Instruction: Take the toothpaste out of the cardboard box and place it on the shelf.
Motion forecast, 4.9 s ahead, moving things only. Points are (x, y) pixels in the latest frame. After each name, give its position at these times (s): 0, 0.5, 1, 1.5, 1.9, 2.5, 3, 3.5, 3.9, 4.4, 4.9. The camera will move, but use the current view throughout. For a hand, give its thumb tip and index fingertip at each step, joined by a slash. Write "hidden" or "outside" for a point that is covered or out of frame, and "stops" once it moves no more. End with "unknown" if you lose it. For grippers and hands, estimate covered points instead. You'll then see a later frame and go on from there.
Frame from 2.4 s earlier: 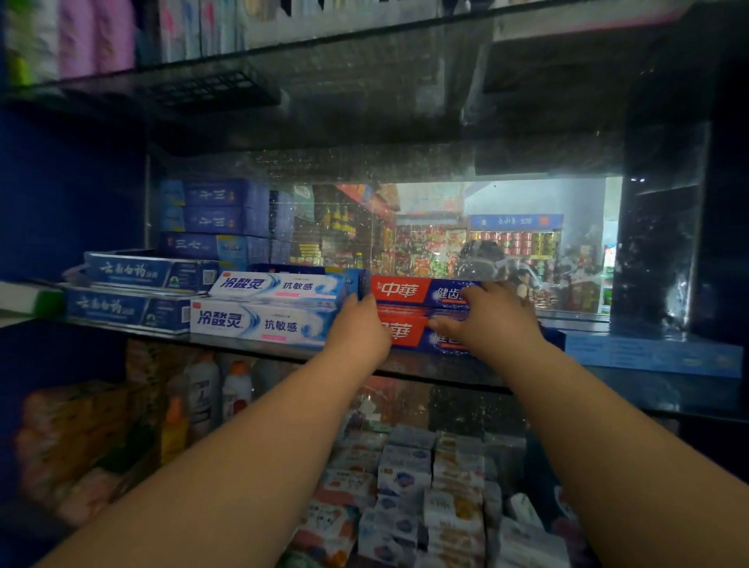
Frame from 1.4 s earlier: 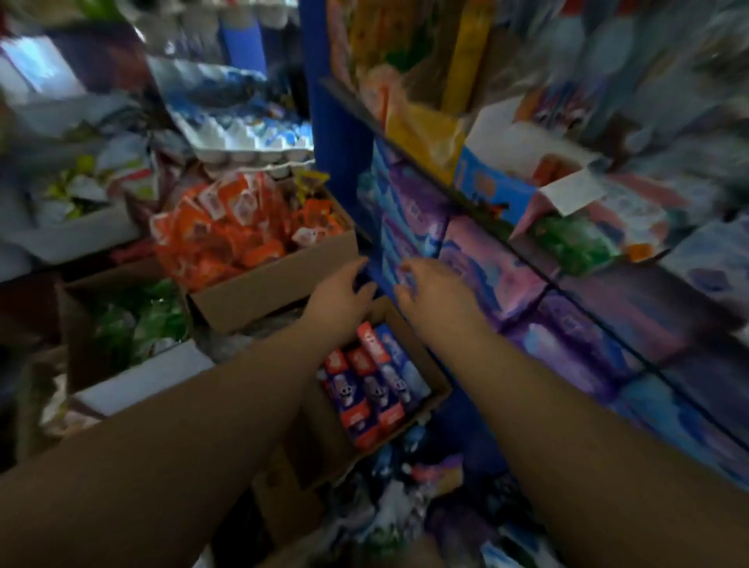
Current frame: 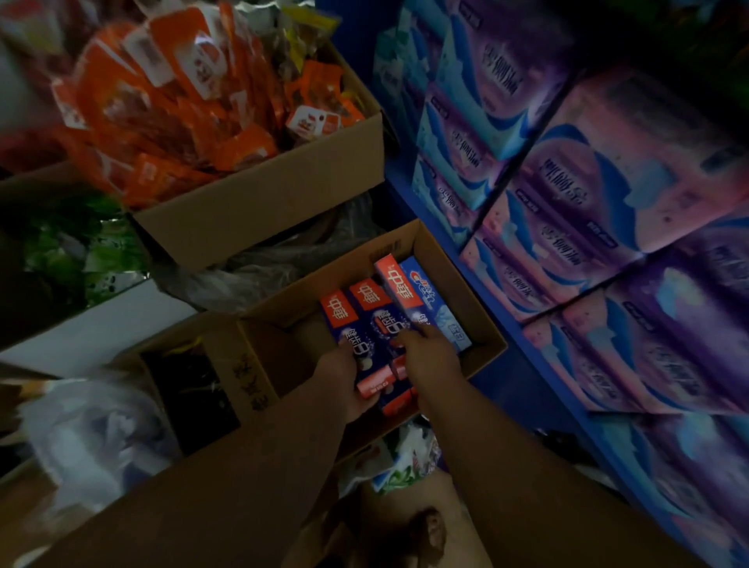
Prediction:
red and blue Zhonghua toothpaste boxes: (357, 343) (352, 338) (367, 317) hidden hidden hidden hidden hidden hidden hidden hidden
left hand: (351, 337)/(369, 350) (348, 318)/(376, 349) (355, 300)/(399, 320) unknown
right hand: (399, 333)/(394, 329) (362, 341)/(365, 340) (379, 328)/(398, 300) unknown

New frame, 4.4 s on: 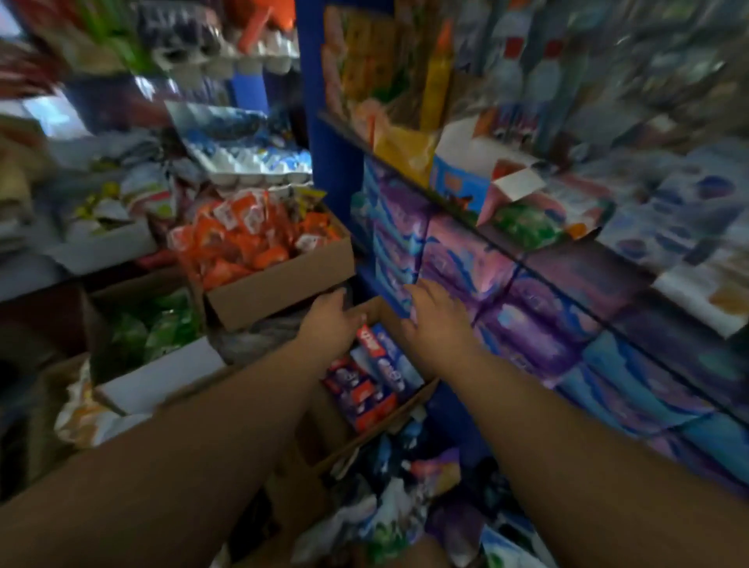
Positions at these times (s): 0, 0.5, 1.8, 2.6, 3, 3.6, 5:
red and blue Zhonghua toothpaste boxes: (355, 391) (355, 391) (348, 357) outside hidden outside outside
left hand: (368, 312)/(348, 296) (344, 379)/(338, 400) (351, 362)/(357, 379) outside unknown
right hand: (397, 318)/(406, 285) (358, 374)/(376, 364) (357, 366)/(358, 376) outside unknown

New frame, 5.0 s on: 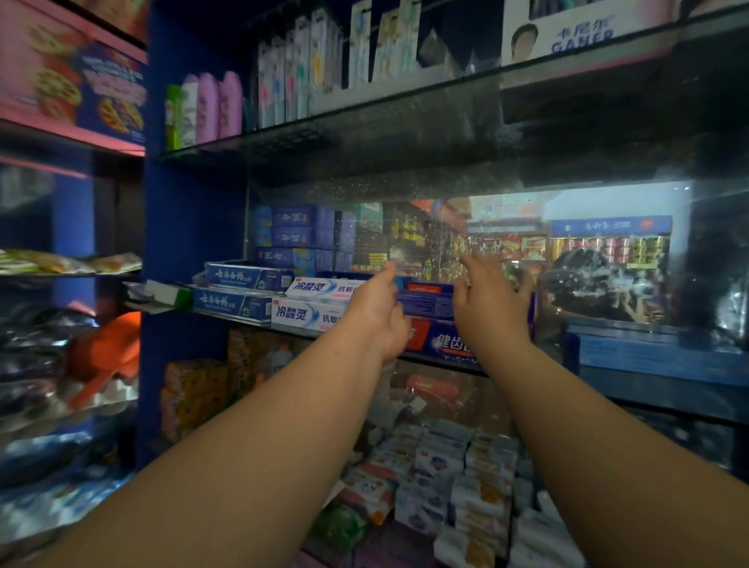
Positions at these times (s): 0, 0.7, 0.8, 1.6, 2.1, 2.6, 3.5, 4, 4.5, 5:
red and blue Zhonghua toothpaste box: outside outside outside outside outside outside (262, 402) (426, 245) (448, 273) (451, 275)
red and blue Zhonghua toothpaste box: outside outside outside outside outside outside (257, 373) hidden hidden hidden
left hand: (398, 267)/(410, 284) (219, 461)/(235, 471) (200, 529)/(228, 531) outside outside outside (274, 381)/(308, 389) (382, 241)/(373, 246) (406, 281)/(386, 299) (406, 285)/(371, 275)
right hand: (461, 276)/(462, 250) (269, 472)/(270, 444) (253, 531)/(258, 502) outside outside outside (298, 412)/(352, 365) (468, 241)/(495, 233) (481, 269)/(508, 239) (479, 281)/(519, 243)

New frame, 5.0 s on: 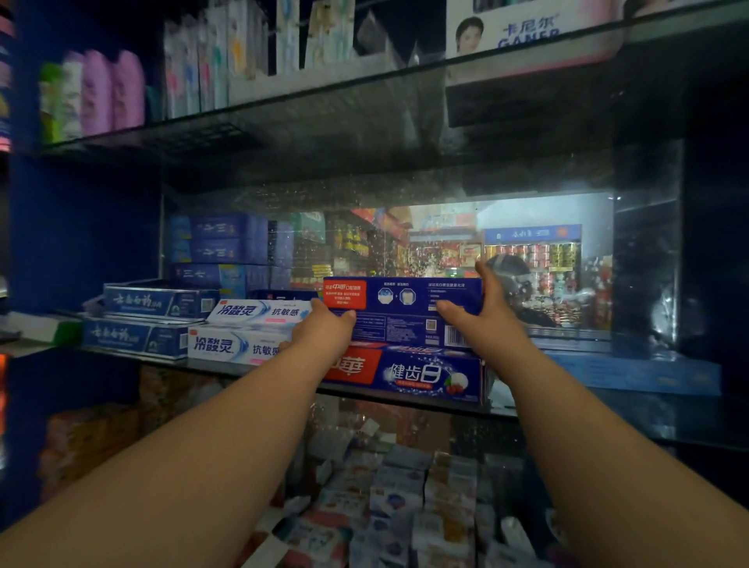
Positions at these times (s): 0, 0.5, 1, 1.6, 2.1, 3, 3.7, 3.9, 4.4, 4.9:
red and blue Zhonghua toothpaste box: (401, 294) (394, 294) (418, 287) stops
blue Crest toothpaste boxes: outside outside outside outside outside outside outside outside outside (452, 345)
left hand: (351, 306)/(310, 296) (357, 312)/(324, 307) (321, 346)/(283, 331) outside outside outside outside outside outside (418, 344)/(397, 324)
right hand: (433, 301)/(472, 257) (407, 298)/(429, 250) (343, 370)/(351, 319) outside outside outside outside outside outside (508, 426)/(491, 339)

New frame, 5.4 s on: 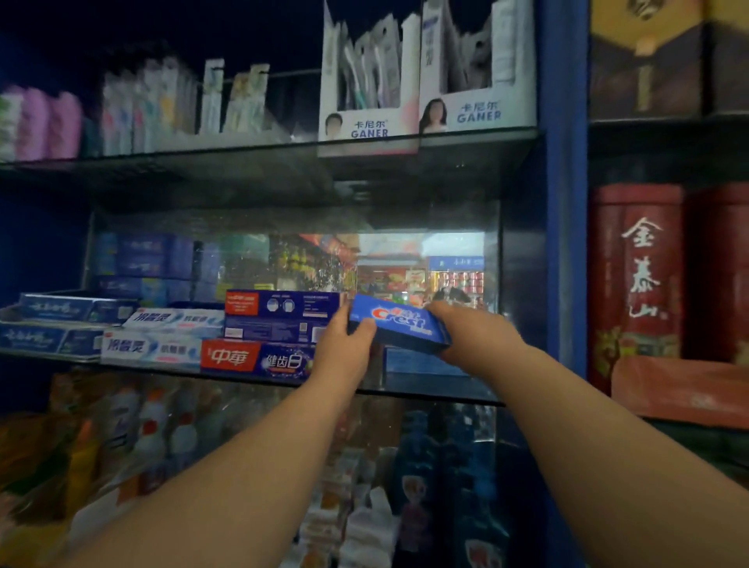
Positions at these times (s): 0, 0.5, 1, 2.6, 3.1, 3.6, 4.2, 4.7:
blue Crest toothpaste boxes: (404, 324) (424, 366) (423, 365) hidden hidden hidden hidden hidden
left hand: (368, 313)/(350, 292) (394, 363)/(385, 338) (385, 359)/(391, 341) outside outside outside outside outside
right hand: (439, 345)/(427, 313) (446, 364)/(450, 354) (438, 366)/(440, 353) outside outside outside outside outside

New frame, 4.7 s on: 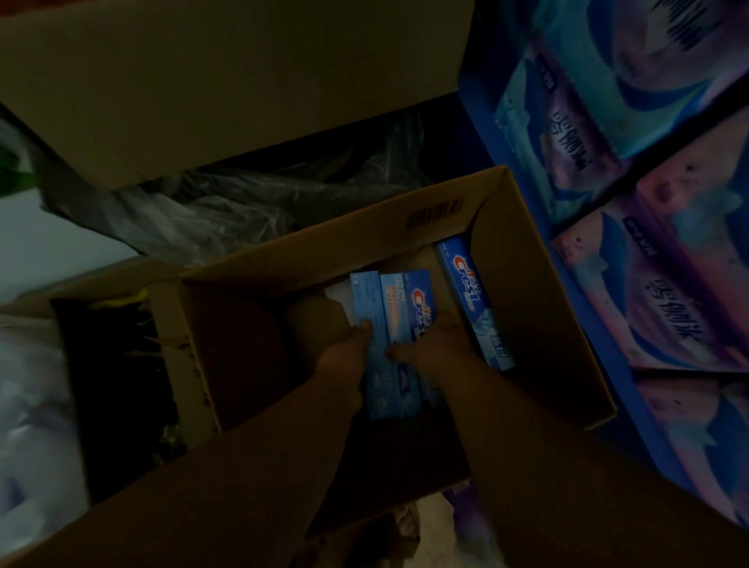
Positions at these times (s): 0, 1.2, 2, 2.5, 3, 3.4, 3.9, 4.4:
left hand: (374, 318)/(380, 332) (358, 311)/(348, 308) unknown
right hand: (384, 353)/(413, 324) (394, 318)/(396, 324) unknown

